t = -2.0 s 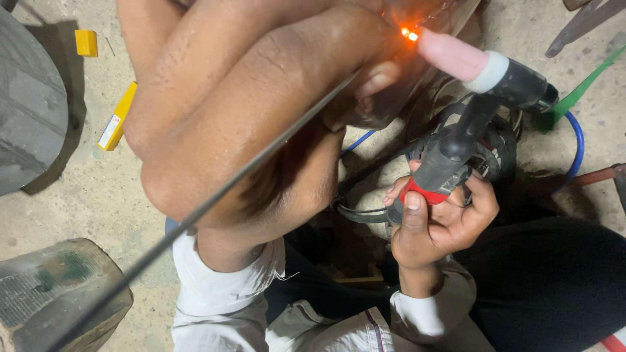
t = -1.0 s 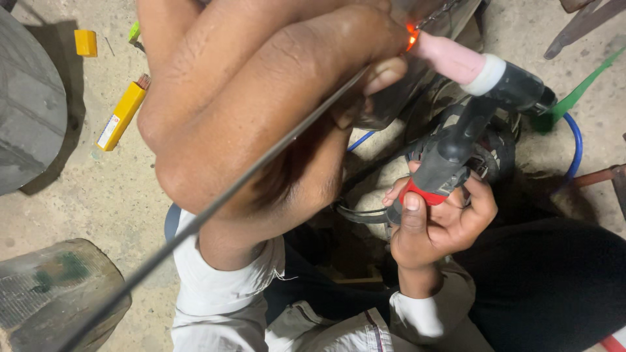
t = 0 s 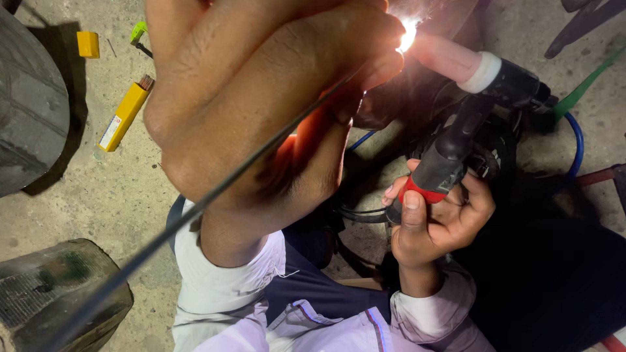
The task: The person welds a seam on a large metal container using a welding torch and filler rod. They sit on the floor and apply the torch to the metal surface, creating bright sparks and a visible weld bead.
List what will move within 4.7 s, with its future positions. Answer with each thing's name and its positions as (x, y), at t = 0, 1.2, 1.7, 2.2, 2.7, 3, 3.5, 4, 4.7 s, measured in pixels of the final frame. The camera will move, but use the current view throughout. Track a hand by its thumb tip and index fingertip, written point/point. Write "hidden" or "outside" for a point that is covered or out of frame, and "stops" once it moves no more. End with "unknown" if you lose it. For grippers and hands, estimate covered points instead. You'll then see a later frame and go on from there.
thin metal filler rod: (211, 197) (209, 191) (196, 194) (224, 197) (221, 192) (216, 194) (208, 200) (259, 200) (263, 196)
left hand: (328, 78)/(346, 33) (339, 91)/(360, 43) (334, 92)/(349, 39) (347, 107)/(366, 53) (345, 116)/(365, 59) (346, 112)/(366, 53) (350, 108)/(367, 47) (329, 122)/(352, 57) (375, 107)/(372, 44)

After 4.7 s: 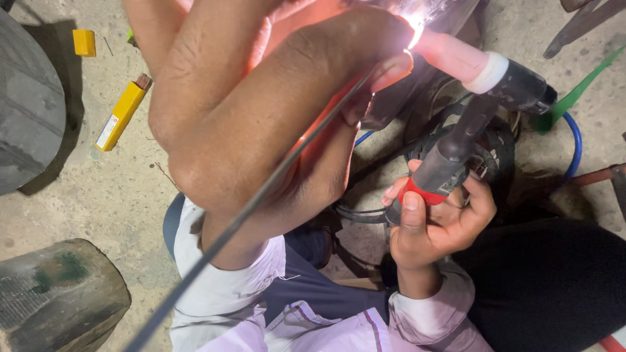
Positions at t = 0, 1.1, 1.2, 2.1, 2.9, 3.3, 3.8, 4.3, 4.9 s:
thin metal filler rod: (256, 199) (253, 201) (248, 204) (249, 202) (268, 197) (280, 196) (258, 199) (254, 201) (265, 207)
left hand: (368, 111)/(363, 50) (395, 95)/(382, 16) (400, 98)/(389, 21) (392, 65)/(380, 26) (409, 76)/outside (375, 96)/(365, 33) (375, 70)/(368, 17) (378, 71)/(383, 21) (380, 68)/(373, 17)

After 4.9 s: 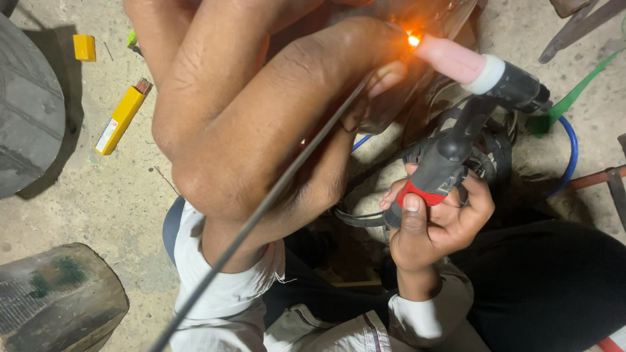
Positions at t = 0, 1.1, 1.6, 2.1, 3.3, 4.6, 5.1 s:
thin metal filler rod: (268, 202) (241, 201) (244, 200) (281, 196) (283, 197) (305, 193) (307, 191)
left hand: (379, 68)/(373, 19) (325, 106)/(354, 63) (380, 123)/(361, 47) (359, 92)/(378, 51) (349, 101)/(372, 45) (363, 90)/(375, 41) (370, 90)/(374, 46)

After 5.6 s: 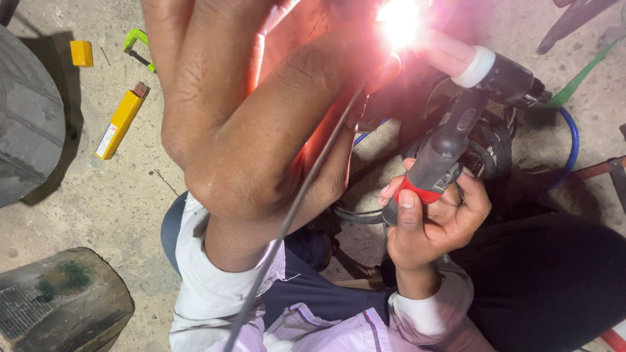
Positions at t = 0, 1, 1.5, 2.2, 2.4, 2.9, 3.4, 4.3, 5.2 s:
thin metal filler rod: (300, 196) (206, 174) (213, 86) (185, 178) (193, 182) (226, 192) (211, 193) (261, 202) (249, 203)
left hand: (353, 88)/(362, 26) (331, 77)/(347, 50) (274, 57)/(228, 25) (332, 89)/(324, 68) (346, 79)/(344, 54) (354, 104)/(346, 60) (343, 84)/(344, 42) (375, 135)/(376, 44) (340, 142)/(327, 70)

